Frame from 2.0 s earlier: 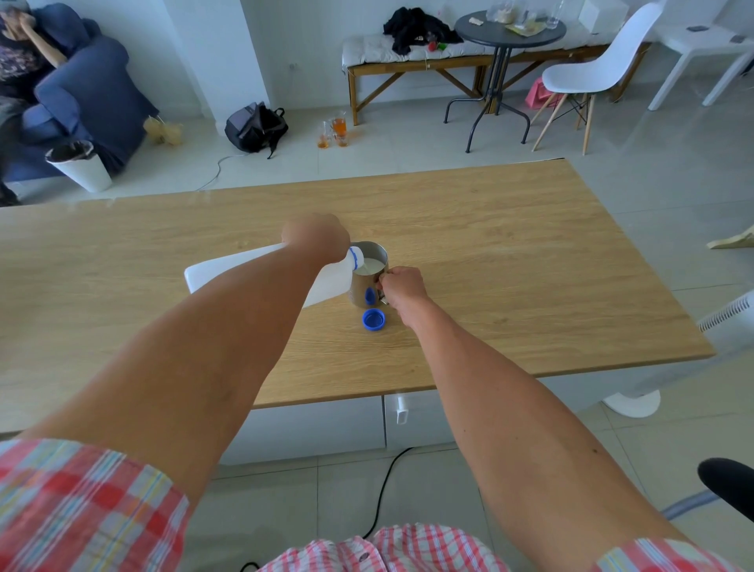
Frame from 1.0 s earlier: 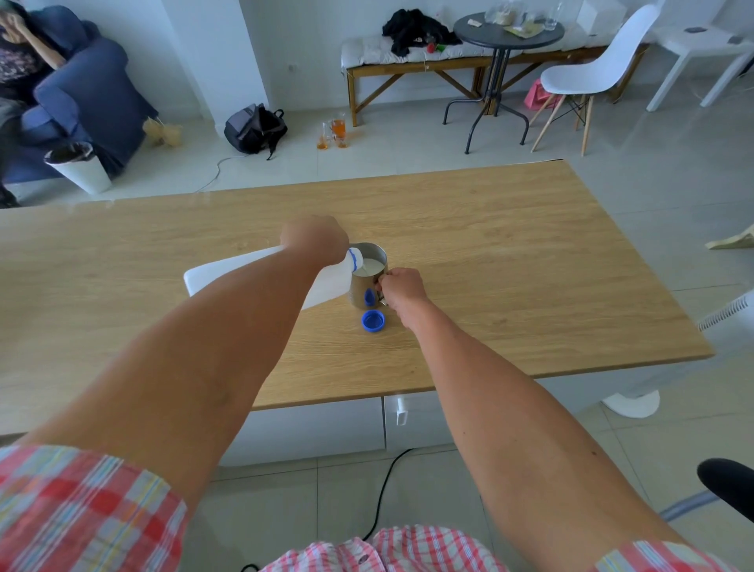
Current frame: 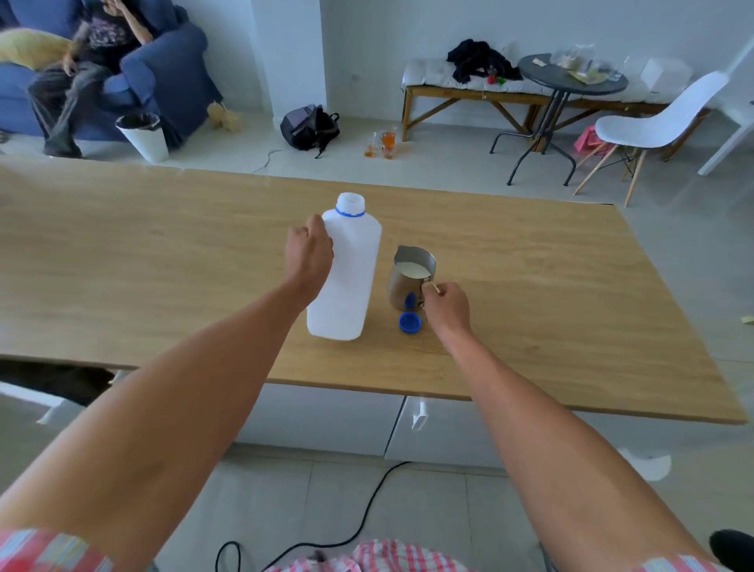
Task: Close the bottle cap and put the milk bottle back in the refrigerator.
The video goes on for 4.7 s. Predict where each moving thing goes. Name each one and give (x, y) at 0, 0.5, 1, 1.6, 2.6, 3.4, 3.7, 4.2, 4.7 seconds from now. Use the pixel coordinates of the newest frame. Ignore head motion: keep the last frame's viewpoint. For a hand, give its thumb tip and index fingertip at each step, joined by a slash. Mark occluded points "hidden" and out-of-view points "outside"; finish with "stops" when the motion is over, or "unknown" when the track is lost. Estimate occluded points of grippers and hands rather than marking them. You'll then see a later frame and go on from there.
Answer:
blue bottle cap: (410, 322) (411, 321) (408, 286) (345, 214) (339, 217) (338, 214) (335, 211) (345, 219) (347, 198)
left hand: (320, 230)/(314, 248) (315, 250)/(320, 269) (315, 250)/(314, 267) (315, 251)/(310, 261) (313, 249)/(316, 259) (313, 252)/(320, 269) (312, 256)/(315, 268) (317, 255)/(324, 271) (314, 240)/(304, 256)
right hand: (432, 287)/(431, 297) (396, 322)/(419, 324) (395, 298)/(407, 285) (348, 232)/(354, 217) (360, 229)/(331, 217) (323, 212)/(367, 224) (322, 205)/(358, 224) (345, 220)/(375, 234) (386, 273)/(361, 284)

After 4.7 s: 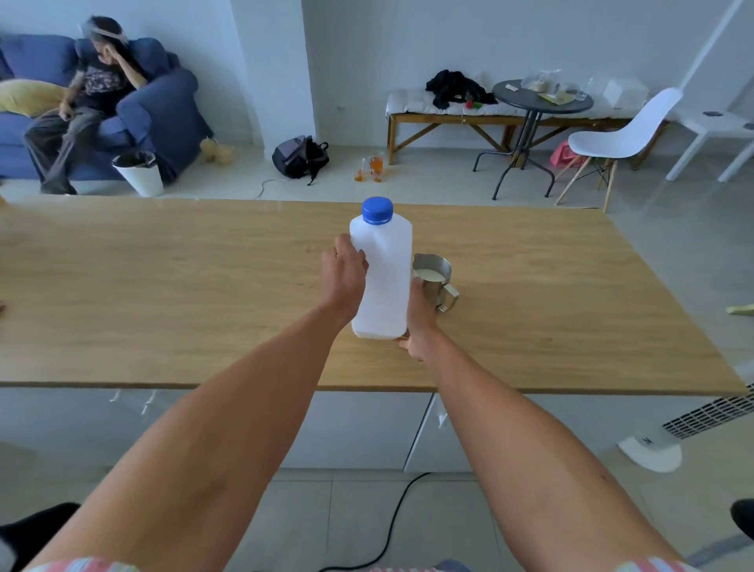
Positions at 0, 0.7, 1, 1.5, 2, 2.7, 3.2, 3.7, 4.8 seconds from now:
white plastic milk bottle: (382, 274) (355, 280) (289, 322) outside hidden hidden hidden hidden hidden
blue bottle cap: (377, 210) (339, 218) (254, 260) outside hidden hidden hidden hidden hidden
left hand: (352, 248)/(345, 262) (324, 240)/(330, 277) (239, 292)/(279, 332) outside unknown
right hand: (412, 276)/(388, 289) (380, 278)/(357, 299) (317, 313)/(301, 340) outside unknown

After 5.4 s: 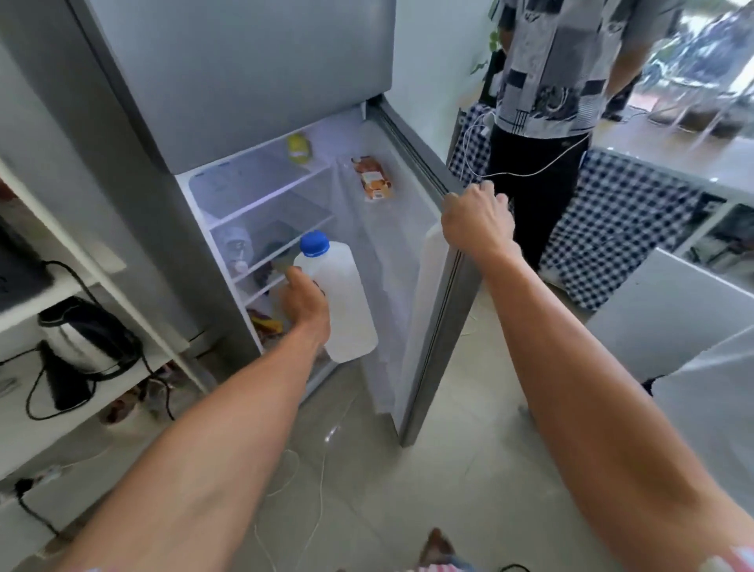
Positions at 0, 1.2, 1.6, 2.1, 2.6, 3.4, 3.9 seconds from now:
white plastic milk bottle: (338, 300) (424, 296) (426, 298) (426, 298) hidden hidden hidden
blue bottle cap: (313, 243) (427, 250) (415, 258) (415, 258) hidden hidden hidden
gray lower refrigerator door: (418, 271) (443, 238) (445, 244) (411, 267) (353, 275) (354, 245) (339, 240)
left hand: (296, 270)/(315, 277) (396, 286)/(407, 291) (400, 286)/(406, 296) (357, 246)/(364, 259) (271, 236)/(283, 248) (254, 206)/(231, 182) (250, 199)/(212, 181)
right hand: (460, 204)/(468, 202) (502, 182)/(512, 176) (498, 185)/(509, 179) (449, 204)/(453, 214) (354, 196)/(350, 177) (302, 193)/(289, 163) (295, 194)/(268, 155)

